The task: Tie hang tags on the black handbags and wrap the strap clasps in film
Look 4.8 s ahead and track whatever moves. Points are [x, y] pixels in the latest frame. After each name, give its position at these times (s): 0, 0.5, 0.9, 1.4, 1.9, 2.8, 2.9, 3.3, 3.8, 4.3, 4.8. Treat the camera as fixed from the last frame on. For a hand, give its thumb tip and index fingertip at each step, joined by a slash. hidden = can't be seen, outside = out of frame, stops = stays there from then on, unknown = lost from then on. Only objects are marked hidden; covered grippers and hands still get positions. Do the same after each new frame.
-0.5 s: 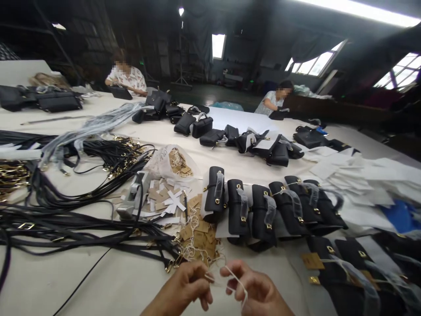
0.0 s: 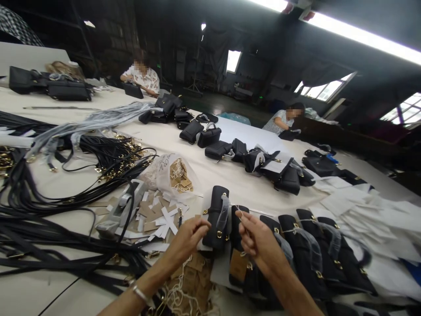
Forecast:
brown hang tag with string: [238, 265] [243, 225] [245, 205] [227, 195] [221, 191] [211, 201] stops
brown hang tag with string: hidden hidden hidden hidden hidden hidden hidden [182, 258] [181, 288] outside outside
left hand: [208, 231]/[214, 232] [217, 201]/[216, 204] [216, 188]/[217, 190] [216, 184]/[218, 184] [220, 191]/[222, 185] [197, 193]/[198, 185] [191, 212]/[191, 212] [183, 255]/[183, 256] [181, 274]/[178, 283] [204, 313]/outside [207, 310]/[209, 308]
right hand: [238, 220]/[235, 217] [221, 203]/[224, 206] [234, 197]/[234, 195] [227, 191]/[225, 191] [225, 194]/[228, 197] [231, 196]/[230, 193] [229, 200]/[227, 197] [205, 272]/[200, 275] [186, 292]/[187, 264] [205, 314]/[205, 283] outside

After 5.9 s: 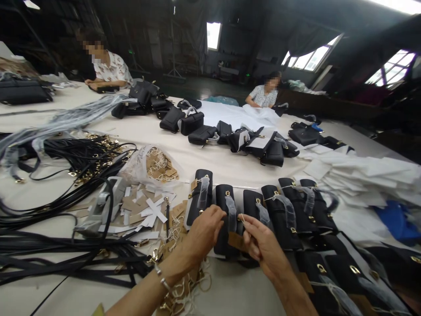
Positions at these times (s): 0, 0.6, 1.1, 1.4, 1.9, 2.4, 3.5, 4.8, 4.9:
brown hang tag with string: [237, 241] [221, 235] [248, 212] [237, 194] [231, 200] [224, 185] [217, 193] stops
brown hang tag with string: hidden hidden hidden hidden hidden hidden [171, 242] [242, 292] [266, 279]
left hand: [222, 221]/[229, 220] [224, 207]/[223, 213] [223, 192]/[224, 197] [227, 195]/[226, 189] [226, 193]/[229, 195] [225, 178]/[226, 178] [169, 238]/[170, 243] [254, 266]/[255, 273] [254, 238]/[258, 240]
right hand: [242, 222]/[238, 220] [229, 208]/[230, 215] [244, 200]/[238, 199] [234, 195]/[236, 202] [233, 198]/[231, 201] [225, 205]/[225, 196] [200, 293]/[195, 280] [292, 265]/[282, 268] [287, 242]/[278, 241]

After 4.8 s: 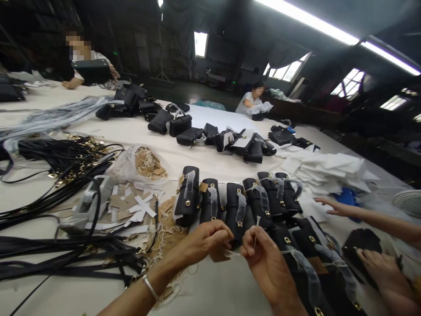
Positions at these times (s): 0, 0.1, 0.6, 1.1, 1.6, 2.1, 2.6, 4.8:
brown hang tag with string: [220, 254] [240, 244] [247, 209] [247, 194] [247, 181] [239, 186] [237, 186] [233, 189]
black handbag with wrapped handle: [187, 196] [187, 196] [187, 196] [187, 196] [187, 196] [187, 196] [187, 196] [202, 177]
left hand: [229, 233]/[231, 241] [231, 216]/[235, 218] [235, 200]/[238, 205] [235, 185]/[236, 188] [236, 178]/[237, 181] [236, 186]/[237, 182] [233, 185]/[240, 183] [202, 193]/[197, 173]
right hand: [256, 228]/[250, 233] [255, 214]/[251, 217] [239, 203]/[241, 207] [243, 202]/[246, 203] [251, 184]/[246, 187] [238, 183]/[242, 190] [238, 188]/[240, 191] unknown

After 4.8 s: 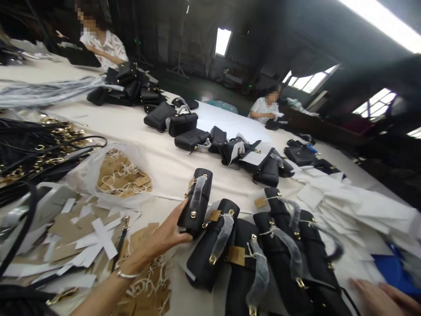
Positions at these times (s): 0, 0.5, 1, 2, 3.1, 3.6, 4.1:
black handbag with white sheet: [232, 152] [232, 152] [233, 150] [225, 149] hidden outside hidden
black handbag with white sheet: [255, 159] [255, 159] [255, 156] [251, 159] hidden hidden outside
left hand: [190, 235]/[190, 198] [182, 188]/[185, 183] [230, 149]/[222, 150] [222, 152]/[220, 148] unknown

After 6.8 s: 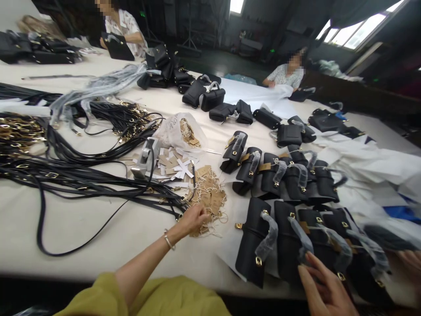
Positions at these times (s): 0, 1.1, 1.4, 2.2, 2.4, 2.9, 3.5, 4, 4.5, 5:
brown hang tag with string: [207, 217] [209, 217] [217, 223] [309, 288] [310, 277] [313, 256] [316, 238] [297, 215] [294, 212] [285, 206]
left hand: [205, 216]/[204, 218] [214, 217]/[208, 220] [223, 227]/[216, 225] [310, 263]/[306, 268] [296, 235]/[298, 238] [289, 225]/[282, 224] [291, 212]/[288, 211] [301, 208]/[295, 210] [310, 212]/[306, 214] [290, 200]/[290, 202]

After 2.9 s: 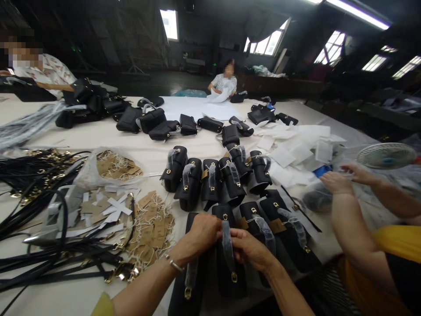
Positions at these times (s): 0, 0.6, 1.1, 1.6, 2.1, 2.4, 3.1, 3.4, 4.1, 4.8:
brown hang tag with string: [242, 260] [249, 234] [235, 216] [231, 215] [224, 210] [220, 223] stops
brown hang tag with string: hidden hidden hidden hidden hidden hidden [135, 258] [126, 262] [88, 276] [99, 305]
left hand: [221, 234]/[217, 235] [219, 219]/[217, 219] [224, 212]/[222, 216] [230, 214]/[230, 217] [219, 206]/[221, 207] [203, 207]/[204, 203] [138, 259]/[140, 259] [128, 261]/[126, 265] [90, 252]/[90, 254] [104, 266]/[93, 271]
right hand: [222, 238]/[219, 243] [242, 222]/[236, 221] [235, 216]/[235, 223] [231, 217]/[230, 223] [227, 224]/[232, 213] [227, 229]/[236, 216] [126, 304]/[124, 288] [111, 287]/[114, 277] [82, 291]/[99, 271] outside/[94, 307]

